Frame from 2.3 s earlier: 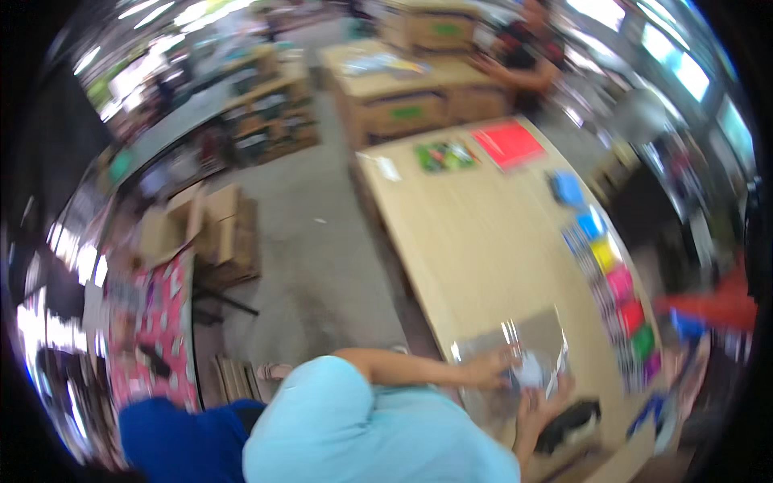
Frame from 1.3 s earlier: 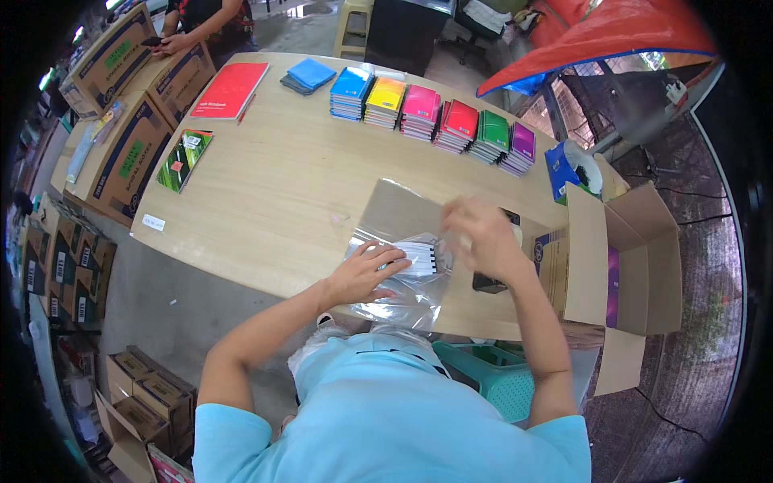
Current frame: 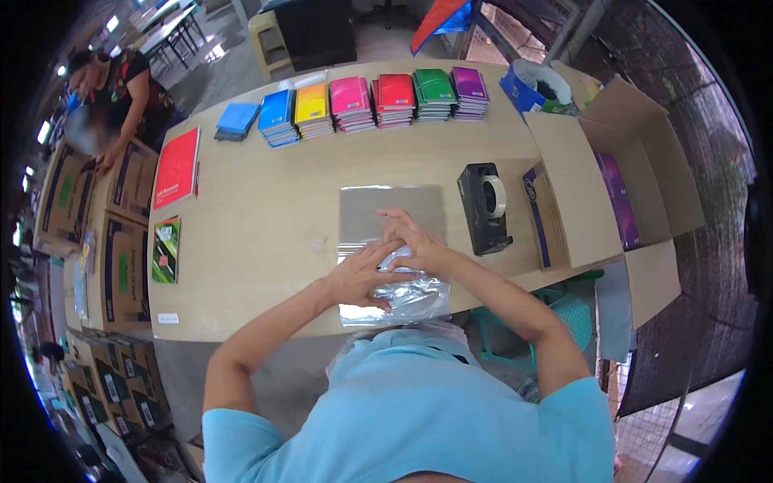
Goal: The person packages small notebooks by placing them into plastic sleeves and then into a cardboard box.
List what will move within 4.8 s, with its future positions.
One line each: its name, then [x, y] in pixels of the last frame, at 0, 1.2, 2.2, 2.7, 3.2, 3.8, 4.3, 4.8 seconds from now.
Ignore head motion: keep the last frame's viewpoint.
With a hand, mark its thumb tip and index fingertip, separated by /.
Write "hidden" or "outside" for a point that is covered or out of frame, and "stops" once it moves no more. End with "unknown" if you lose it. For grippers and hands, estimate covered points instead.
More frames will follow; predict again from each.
left hand: [382, 315]/[420, 280] [392, 307]/[401, 275] [389, 306]/[403, 275] [401, 271]/[399, 259] [392, 231]/[391, 218] [412, 288]/[424, 267] [407, 305]/[429, 284] [436, 284]/[445, 263]
right hand: [393, 268]/[379, 238] [507, 222]/[509, 223] [394, 254]/[387, 194] [419, 263]/[422, 212] [436, 268]/[432, 256] [418, 273]/[417, 259] [443, 252]/[443, 241] [424, 265]/[427, 253]

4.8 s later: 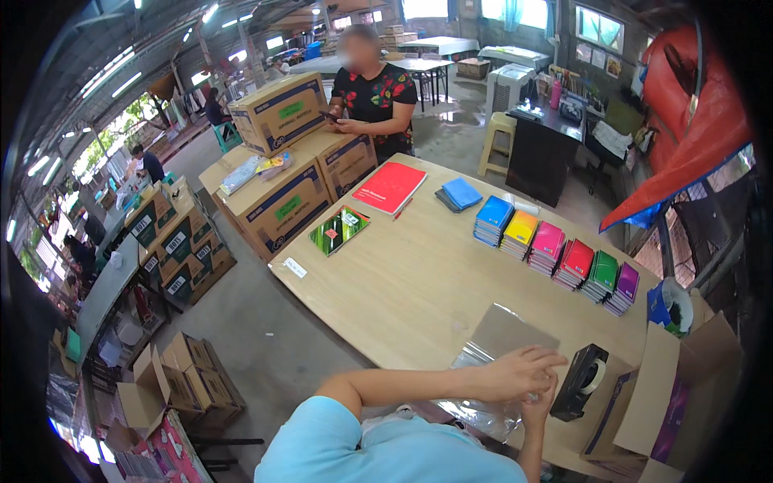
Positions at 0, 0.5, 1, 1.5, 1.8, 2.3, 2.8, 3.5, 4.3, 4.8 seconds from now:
left hand: [526, 400]/[543, 389] [506, 388]/[513, 373] [504, 390]/[512, 369] [518, 395]/[521, 381] [498, 393]/[502, 382] [502, 393]/[503, 389] [505, 391]/[505, 385] [498, 386]/[492, 379] [506, 381]/[501, 375] [505, 383]/[500, 376]
right hand: [519, 388]/[528, 382] [529, 386]/[535, 381] [535, 382]/[541, 377] [508, 396]/[518, 390] [520, 393]/[529, 388] [511, 401]/[523, 394] [513, 396]/[517, 394] [510, 393]/[515, 389] [511, 384]/[519, 382] [511, 385]/[517, 382]

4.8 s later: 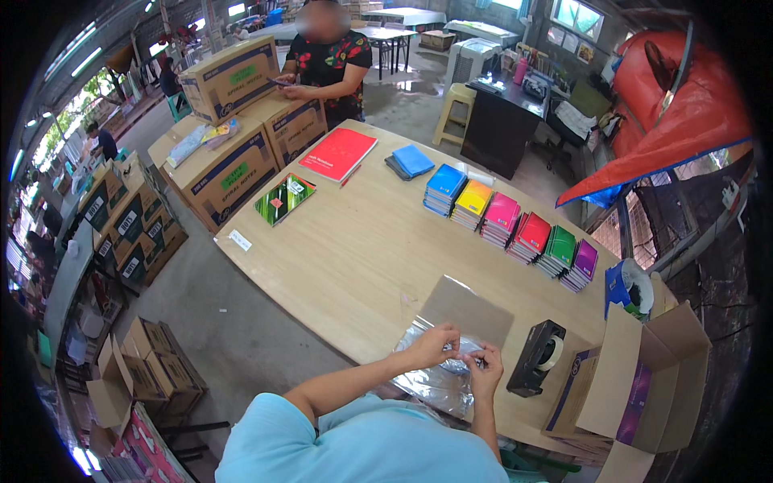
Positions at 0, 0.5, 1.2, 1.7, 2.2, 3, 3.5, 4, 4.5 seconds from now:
left hand: [459, 357]/[453, 350] [462, 351]/[458, 346] [468, 343]/[462, 339] [467, 339]/[462, 336] [468, 341]/[460, 337] [468, 343]/[461, 336] [466, 338]/[465, 322] [466, 346]/[466, 330] [465, 343]/[469, 338]
right hand: [465, 358]/[471, 356] [470, 354]/[475, 354] [475, 346]/[480, 344] [475, 343]/[480, 341] [474, 343]/[478, 342] [472, 342]/[477, 340] [471, 337]/[485, 319] [474, 341]/[478, 334] [472, 344]/[476, 340]

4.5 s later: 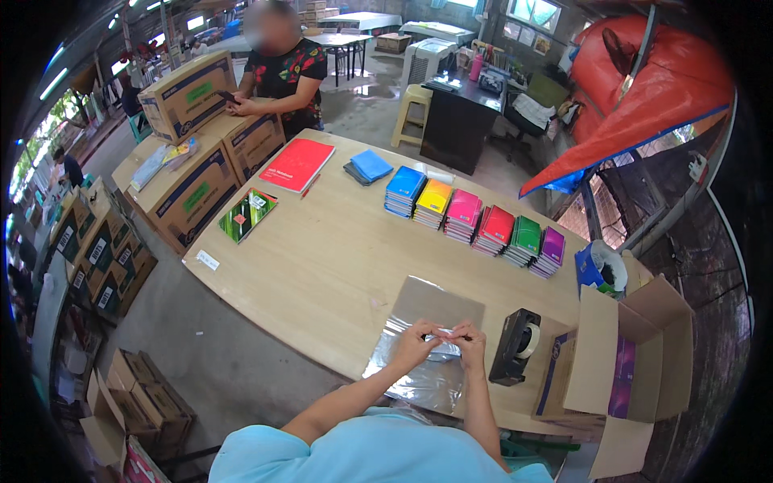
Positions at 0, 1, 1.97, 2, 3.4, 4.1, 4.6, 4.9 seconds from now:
plastic-wrapped bundle of small spiral notebooks: [444, 344] [443, 344] [439, 342] [438, 342] [443, 343] [442, 344] [441, 344] [446, 361]
piece of clear tape: hidden hidden [520, 369] [518, 371] [444, 349] hidden hidden hidden
left hand: [440, 340]/[443, 335] [438, 342]/[442, 337] [429, 341]/[432, 340] [428, 341]/[431, 340] [431, 357]/[452, 332] [431, 359]/[451, 343] [437, 361]/[438, 312] [423, 380]/[450, 365]
right hand: [447, 341]/[451, 336] [486, 358]/[492, 352] [517, 371]/[516, 375] [517, 373]/[516, 377] [443, 349]/[443, 360] [443, 357]/[440, 366] [456, 361]/[458, 371] [475, 348]/[439, 354]

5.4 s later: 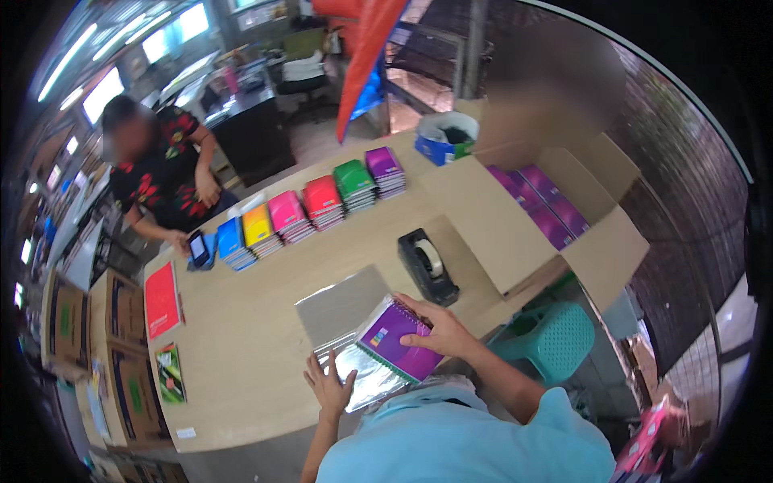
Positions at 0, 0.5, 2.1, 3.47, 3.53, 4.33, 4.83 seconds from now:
plastic-wrapped bundle of small spiral notebooks: [400, 339] [571, 163] hidden hidden hidden hidden hidden
right hand: [402, 341]/[399, 296] [573, 152]/[584, 124] [423, 374]/[404, 348] [446, 372]/[423, 363] [445, 372]/[422, 363] unknown

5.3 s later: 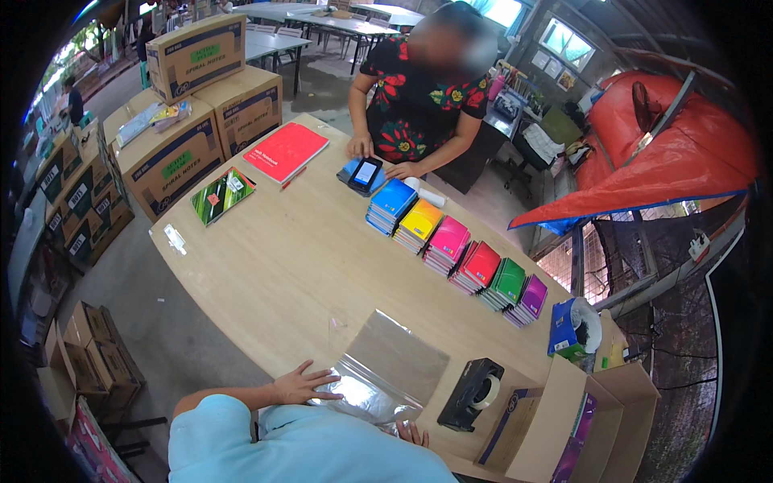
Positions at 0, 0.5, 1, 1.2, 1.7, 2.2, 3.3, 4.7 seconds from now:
small blue spiral notebook: [394, 198] [394, 198] [394, 198] [394, 198] [394, 198] [393, 200] [381, 213] [418, 301]
left hand: [317, 405]/[343, 399] [318, 407]/[342, 399] [316, 408]/[343, 399] [313, 400]/[343, 392] [376, 241]/[375, 227] [380, 199]/[373, 189] [359, 201]/[358, 201] [407, 289]/[413, 292]

